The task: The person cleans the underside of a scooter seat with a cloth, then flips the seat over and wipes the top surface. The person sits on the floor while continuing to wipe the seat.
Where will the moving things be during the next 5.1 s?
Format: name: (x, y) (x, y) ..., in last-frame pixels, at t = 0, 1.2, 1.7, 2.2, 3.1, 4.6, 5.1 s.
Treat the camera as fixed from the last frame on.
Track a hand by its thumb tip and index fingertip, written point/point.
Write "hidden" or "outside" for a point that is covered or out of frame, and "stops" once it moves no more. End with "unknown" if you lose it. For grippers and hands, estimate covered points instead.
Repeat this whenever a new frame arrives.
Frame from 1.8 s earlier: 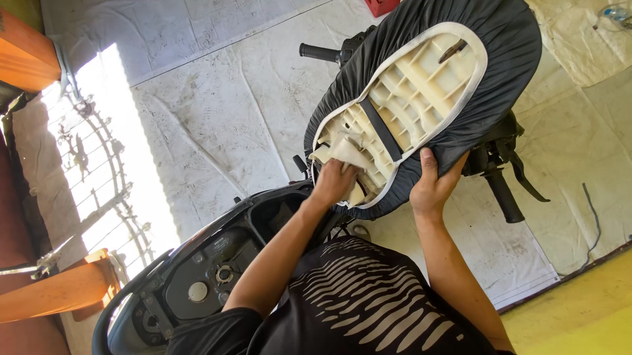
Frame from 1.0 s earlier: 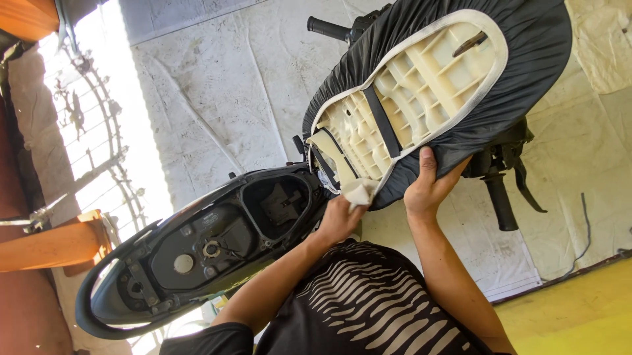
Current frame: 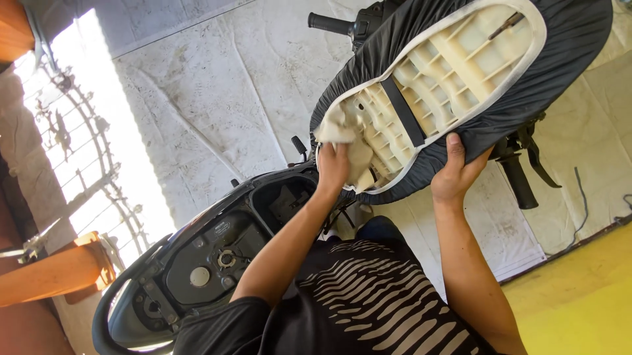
cream cleaning cloth: (342, 133) (393, 143) (368, 127) (344, 115) (395, 181) (376, 159) (384, 130)
left hand: (346, 139)/(345, 152) (406, 164)/(396, 164) (380, 144)/(376, 145) (353, 129)/(354, 134) (396, 200)/(392, 198) (372, 146)/(370, 142) (390, 158)/(394, 144)

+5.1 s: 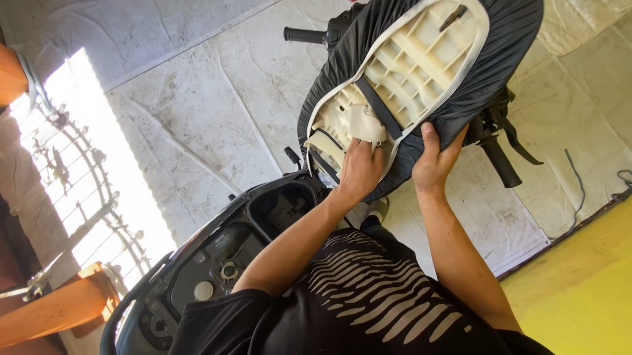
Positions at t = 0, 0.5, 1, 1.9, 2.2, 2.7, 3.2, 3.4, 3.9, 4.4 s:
cream cleaning cloth: (365, 125) (371, 136) (350, 108) (367, 131) (381, 168) (343, 94) (351, 98) (358, 99) (367, 103) (374, 110)
black scooter seat with cream underside: (417, 84) (417, 79) (417, 80) (411, 76) (414, 76) (415, 75) stops
left hand: (374, 151)/(377, 137) (374, 161)/(371, 158) (363, 133)/(357, 133) (378, 151)/(375, 144) (385, 184)/(387, 179) (349, 118)/(350, 108) (357, 121)/(355, 117) (356, 122)/(352, 117) (370, 128)/(359, 126) (365, 133)/(360, 128)

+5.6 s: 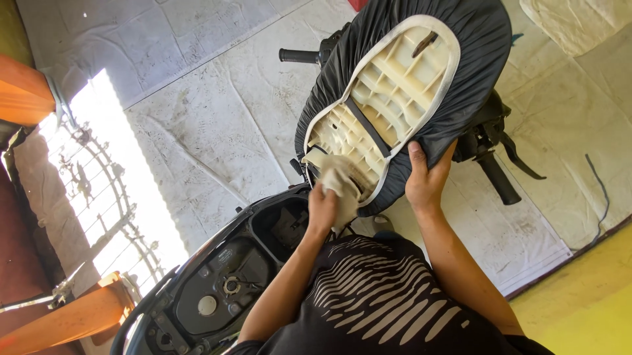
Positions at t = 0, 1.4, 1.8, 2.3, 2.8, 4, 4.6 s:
cream cleaning cloth: (338, 184) (347, 93) (366, 95) (344, 94) (407, 92) (386, 75) (318, 86)
black scooter seat with cream underside: (403, 97) (392, 82) (394, 86) (392, 84) (395, 88) (401, 91) (400, 93)
left hand: (334, 194)/(340, 180) (365, 118)/(363, 93) (380, 124)/(373, 119) (329, 86)/(341, 82) (407, 114)/(396, 109) (391, 91)/(383, 87) (327, 103)/(322, 78)
right hand: (412, 140)/(447, 116) (409, 142)/(435, 87) (413, 138)/(446, 83) (413, 139)/(441, 90) (418, 145)/(445, 99) (426, 140)/(444, 103) (423, 142)/(444, 104)

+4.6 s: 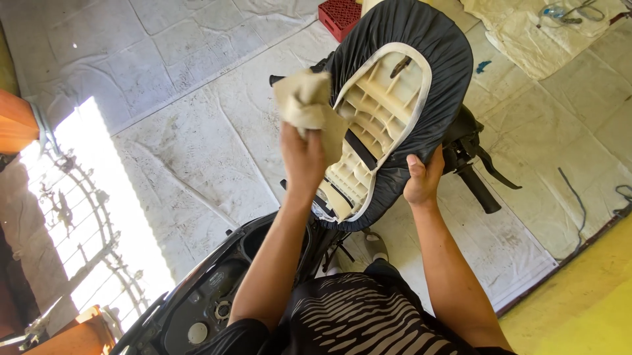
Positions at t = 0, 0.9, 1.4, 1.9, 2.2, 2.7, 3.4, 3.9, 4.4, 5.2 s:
cream cleaning cloth: (308, 106) (326, 158) (302, 174) (321, 165) (314, 157) (325, 174) (321, 175) (315, 161) (291, 161) (315, 157)
left hand: (316, 122)/(311, 100) (342, 173)/(342, 179) (303, 177)/(311, 178) (337, 168)/(334, 168) (325, 161)/(322, 155) (341, 182)/(338, 195) (340, 173)/(340, 181) (335, 162)/(329, 160) (307, 167)/(308, 169) (330, 161)/(339, 169)

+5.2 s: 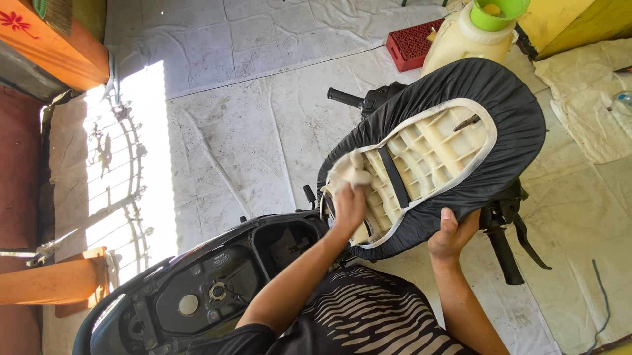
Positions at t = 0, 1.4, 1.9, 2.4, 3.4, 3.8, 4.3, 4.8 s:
cream cleaning cloth: (348, 174) (298, 186) (353, 203) (345, 180) (368, 259) (339, 318) outside outside
black scooter seat with cream underside: (433, 158) (429, 155) (430, 155) (429, 155) (420, 148) (335, 172) (213, 274) (223, 281)
left hand: (361, 182)/(367, 192) (302, 188)/(305, 185) (367, 213)/(367, 223) (365, 190)/(356, 185) (388, 252)/(348, 212) (348, 329)/(314, 248) (156, 352)/(164, 343) (167, 341)/(175, 350)
right hand: (441, 208)/(465, 178) (441, 205)/(465, 175) (444, 205)/(464, 177) (438, 207)/(465, 177) (448, 221)/(431, 182) (360, 260)/(344, 212) (209, 338)/(206, 290) (224, 330)/(208, 305)

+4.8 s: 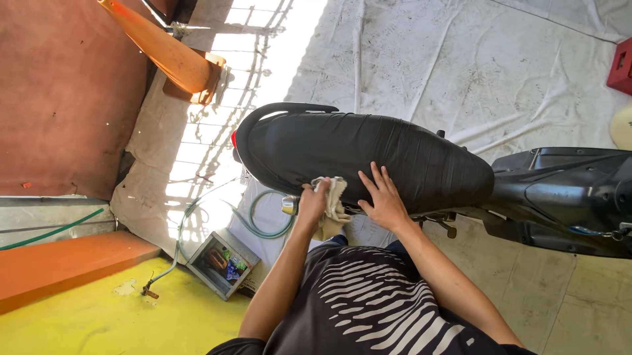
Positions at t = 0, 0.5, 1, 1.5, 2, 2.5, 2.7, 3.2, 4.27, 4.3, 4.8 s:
cream cleaning cloth: (331, 202) (427, 171) (407, 130) (417, 158) (387, 124) (374, 160) (465, 120) (289, 131) (290, 133) (283, 137) (421, 143)
left hand: (332, 177)/(312, 187) (345, 137)/(326, 118) (284, 135)/(270, 122) (290, 136)/(268, 120) (270, 138)/(267, 123) (278, 144)/(270, 126) (280, 143)/(271, 125) (261, 128)/(268, 124) (256, 131)/(267, 124) (257, 131)/(267, 125) (256, 132)/(262, 126)
right hand: (360, 202)/(360, 173) (426, 172)/(435, 164) (381, 127)/(391, 111) (463, 136)/(439, 136) (363, 135)/(369, 130) (399, 147)/(394, 148) (494, 110)/(479, 114) (264, 161)/(270, 157) (271, 161)/(274, 144) (264, 171)/(264, 151) (429, 154)/(424, 145)

